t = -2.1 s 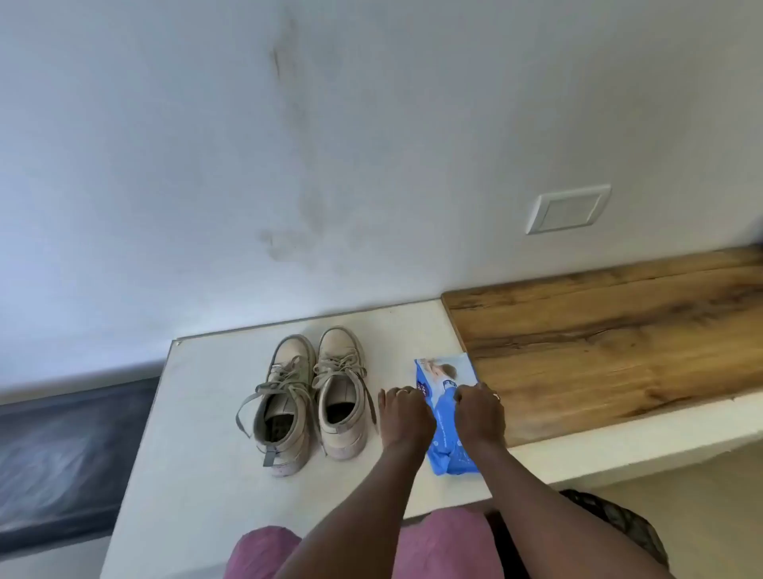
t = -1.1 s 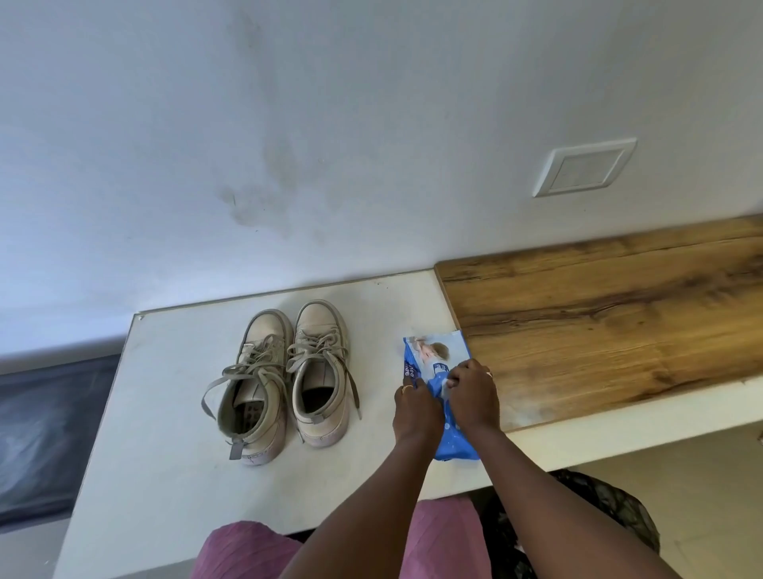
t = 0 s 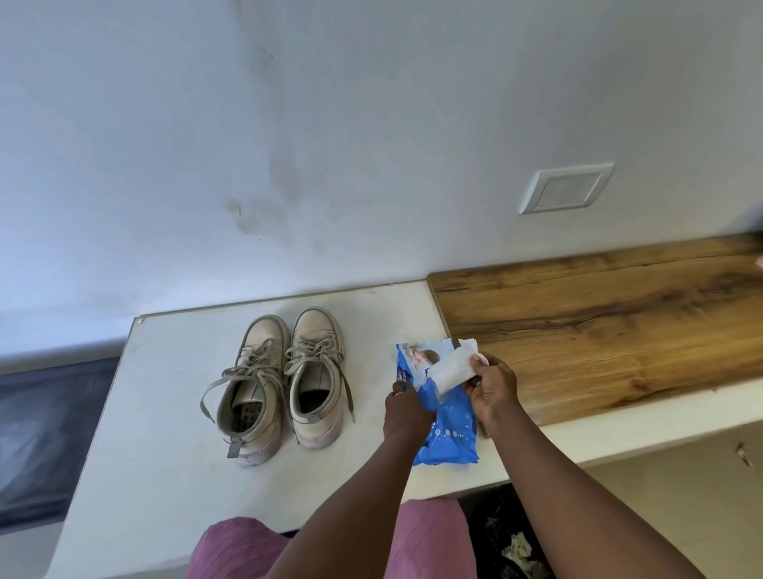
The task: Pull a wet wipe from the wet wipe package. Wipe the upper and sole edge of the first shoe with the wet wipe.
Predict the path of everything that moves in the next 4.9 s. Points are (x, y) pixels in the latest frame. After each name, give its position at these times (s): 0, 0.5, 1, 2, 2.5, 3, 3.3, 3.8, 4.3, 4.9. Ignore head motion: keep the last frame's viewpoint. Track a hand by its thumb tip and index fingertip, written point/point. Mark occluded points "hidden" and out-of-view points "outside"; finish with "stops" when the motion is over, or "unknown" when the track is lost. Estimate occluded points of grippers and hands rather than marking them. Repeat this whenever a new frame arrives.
white wet wipe: (454, 368) (464, 377) (394, 413) (367, 435) (359, 399) (349, 405) (393, 401) (333, 340) (271, 381) (258, 402)
beige lace-up sneaker: (315, 377) (315, 377) (315, 377) (314, 371) (316, 366) (314, 368) (323, 362) (342, 349) (323, 352) (303, 350)
left hand: (434, 407)/(409, 382) (436, 372)/(450, 394) (365, 408)/(388, 410) (323, 374)/(323, 355) (320, 370)/(330, 358) (348, 353)/(337, 368) unknown
right hand: (466, 361)/(472, 354) (465, 355)/(465, 365) (408, 382)/(403, 383) (348, 388)/(340, 399) (324, 360)/(322, 349) (357, 363)/(352, 344) (374, 371)/(384, 390) (349, 359)/(339, 345) (257, 420)/(267, 376) (243, 436)/(270, 391)

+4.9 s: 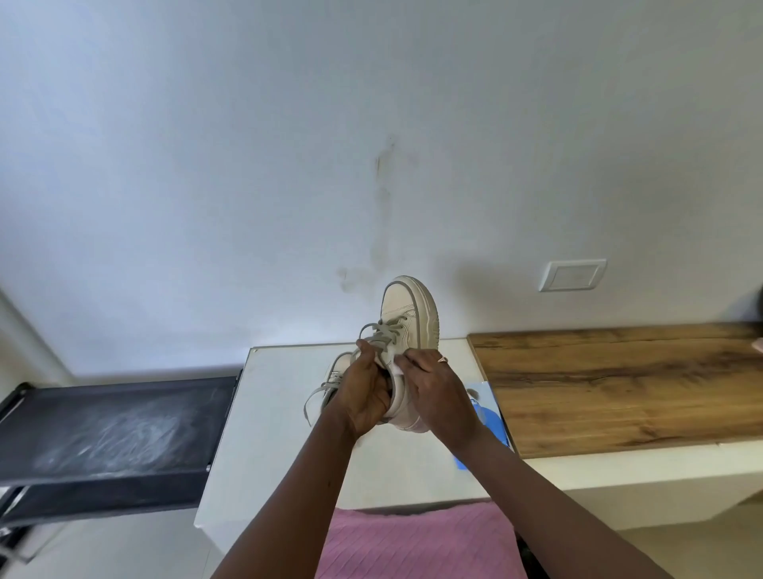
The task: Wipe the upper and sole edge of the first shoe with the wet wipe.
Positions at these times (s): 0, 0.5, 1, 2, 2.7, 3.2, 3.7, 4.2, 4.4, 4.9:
white wet wipe: (396, 362) (395, 352) (404, 340) (453, 318) (412, 343) (419, 329) (413, 333) (403, 355) (398, 363) (398, 372)
left hand: (368, 337)/(413, 349) (376, 336)/(415, 342) (374, 328)/(414, 337) (370, 326)/(412, 333) (369, 329)/(419, 344) (376, 335)/(420, 341) (372, 338)/(417, 346) (368, 334)/(415, 348) (376, 334)/(418, 346) (375, 332)/(414, 352)
right hand: (393, 373)/(397, 361) (405, 359)/(398, 347) (419, 354)/(408, 337) (473, 297)/(464, 288) (405, 348)/(412, 345) (424, 345)/(408, 331) (415, 364)/(401, 349) (404, 370)/(393, 359) (406, 366)/(391, 353) (405, 371)/(386, 362)

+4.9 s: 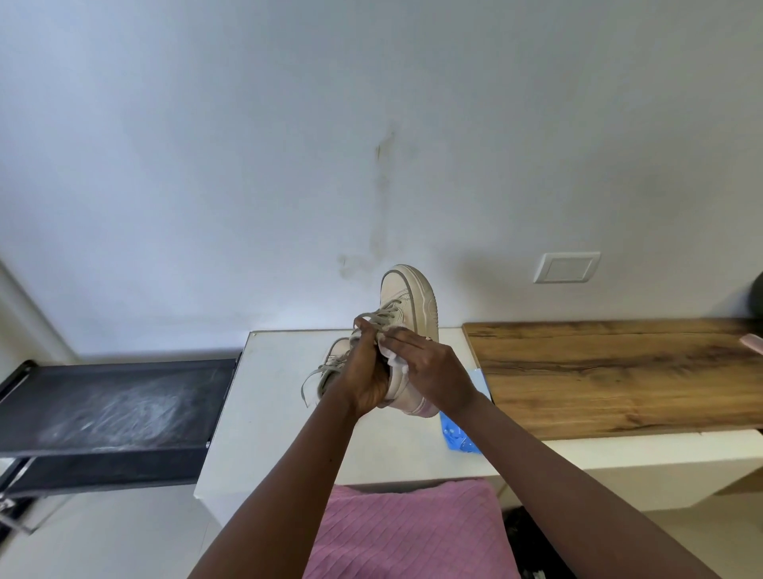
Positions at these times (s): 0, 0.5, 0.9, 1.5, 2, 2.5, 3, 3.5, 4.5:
white wet wipe: (392, 351) (398, 358) (391, 359) (392, 351) (396, 348) (404, 339) (403, 337) (411, 330) (416, 336)
left hand: (371, 313)/(407, 333) (360, 313)/(410, 332) (364, 315)/(408, 330) (364, 317)/(415, 331) (371, 317)/(428, 333) (358, 319)/(415, 331) (361, 318)/(415, 327) (362, 319)/(411, 327) (364, 316)/(420, 331)
right hand: (398, 350)/(380, 341) (403, 360)/(387, 344) (388, 368)/(384, 353) (394, 362)/(391, 342) (402, 347)/(391, 336) (411, 343)/(401, 322) (407, 334)/(402, 316) (412, 327)/(413, 315) (413, 351)/(404, 337)

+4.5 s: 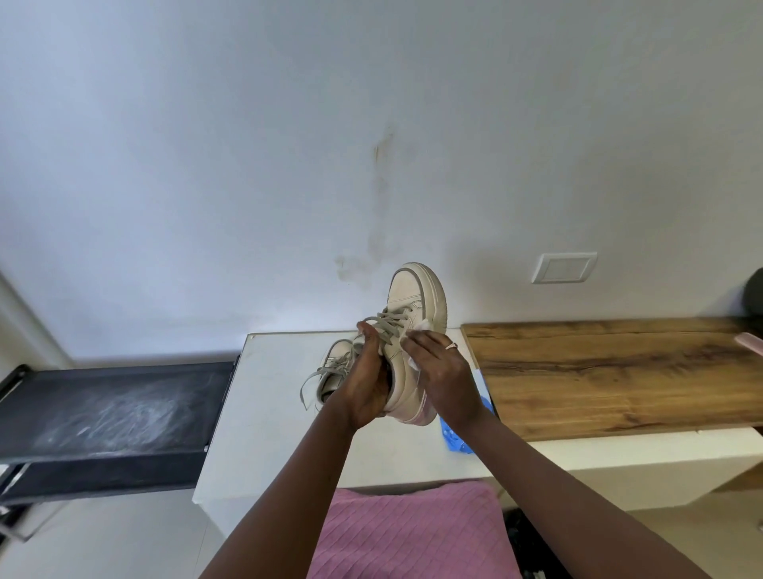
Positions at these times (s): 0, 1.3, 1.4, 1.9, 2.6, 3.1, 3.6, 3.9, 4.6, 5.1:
white wet wipe: (416, 338) (380, 353) (382, 363) (370, 363) (372, 353) (383, 360) (382, 352) (373, 353) (374, 360) (392, 326)
beige lace-up sneaker: (410, 343) (397, 343) (390, 343) (382, 339) (394, 344) (387, 349) (384, 357) (381, 354) (381, 353) (391, 357)
left hand: (365, 318)/(421, 333) (359, 321)/(413, 342) (350, 321)/(408, 342) (339, 317)/(393, 333) (353, 320)/(402, 339) (341, 328)/(395, 343) (345, 338)/(391, 349) (343, 336)/(391, 346) (342, 336)/(390, 348) (353, 337)/(395, 346)
right hand: (414, 352)/(405, 339) (393, 357)/(374, 345) (398, 369)/(374, 353) (388, 380)/(367, 362) (383, 360)/(363, 353) (389, 365)/(372, 352) (392, 366)/(376, 347) (382, 369)/(367, 355) (391, 374)/(369, 362) (405, 330)/(388, 322)

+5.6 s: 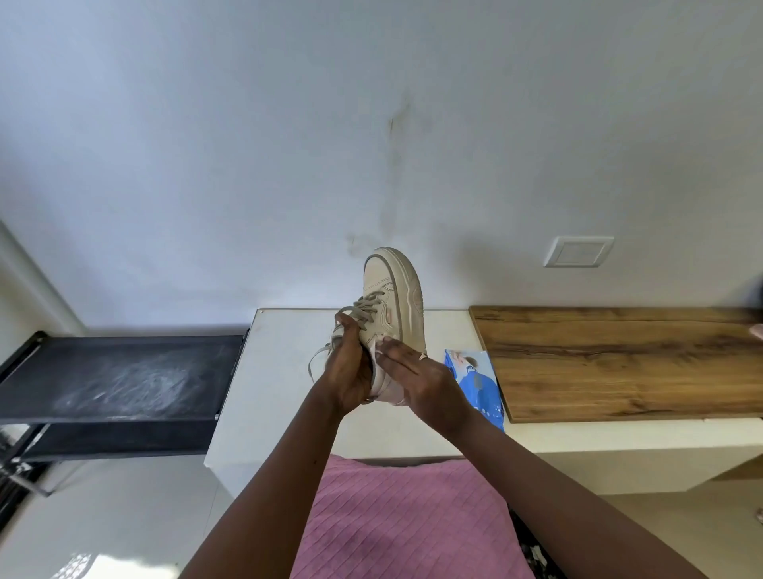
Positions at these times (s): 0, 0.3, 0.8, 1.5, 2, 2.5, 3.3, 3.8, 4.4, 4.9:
white wet wipe: (378, 351) (377, 336) (373, 350) (375, 326) (367, 360) (368, 360) (375, 343) (388, 329) (388, 311) (422, 262)
beige lace-up sneaker: (390, 325) (394, 329) (384, 323) (390, 322) (380, 311) (377, 307) (379, 304) (379, 302) (392, 299) (400, 299)
left hand: (348, 308)/(402, 325) (344, 305)/(400, 323) (336, 301)/(397, 320) (347, 297)/(403, 315) (326, 290)/(392, 305) (322, 291)/(388, 306) (322, 290)/(389, 301) (323, 287)/(388, 296) (347, 283)/(400, 299) (414, 307)/(403, 295)
right hand: (394, 371)/(379, 351) (383, 344)/(379, 321) (389, 359)/(369, 351) (384, 335)/(374, 334) (383, 358)/(369, 358) (381, 360)/(370, 359) (388, 343)/(374, 347) (401, 338)/(385, 335) (394, 325)/(384, 324) (430, 276)/(414, 270)

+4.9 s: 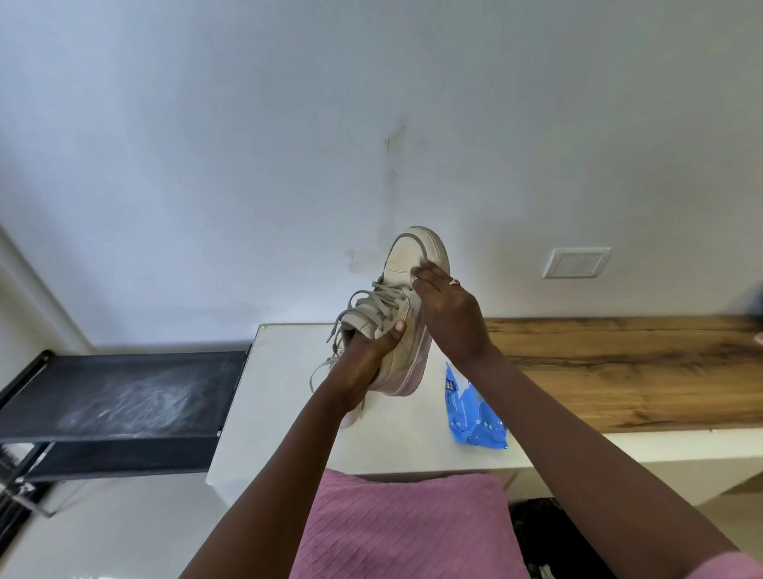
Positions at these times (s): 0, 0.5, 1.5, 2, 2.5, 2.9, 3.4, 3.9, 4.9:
white wet wipe: (417, 276) (432, 241) (436, 244) (424, 238) (420, 247) (406, 307) (404, 271) (410, 275) (412, 262)
beige lace-up sneaker: (397, 313) (401, 308) (398, 314) (397, 313) (397, 322) (385, 316) (387, 320) (390, 322) (390, 332)
left hand: (410, 321)/(400, 309) (412, 344)/(402, 315) (407, 342)/(397, 315) (407, 338)/(396, 313) (399, 344)/(396, 325) (380, 337)/(389, 322) (389, 349)/(392, 323) (388, 354)/(397, 326) (381, 356)/(395, 335)
right hand: (426, 290)/(410, 284) (448, 263)/(429, 246) (448, 278)/(430, 247) (434, 265)/(419, 247) (437, 274)/(414, 253) (421, 326)/(400, 310) (419, 296)/(401, 278) (428, 301)/(406, 284) (425, 283)/(414, 258)

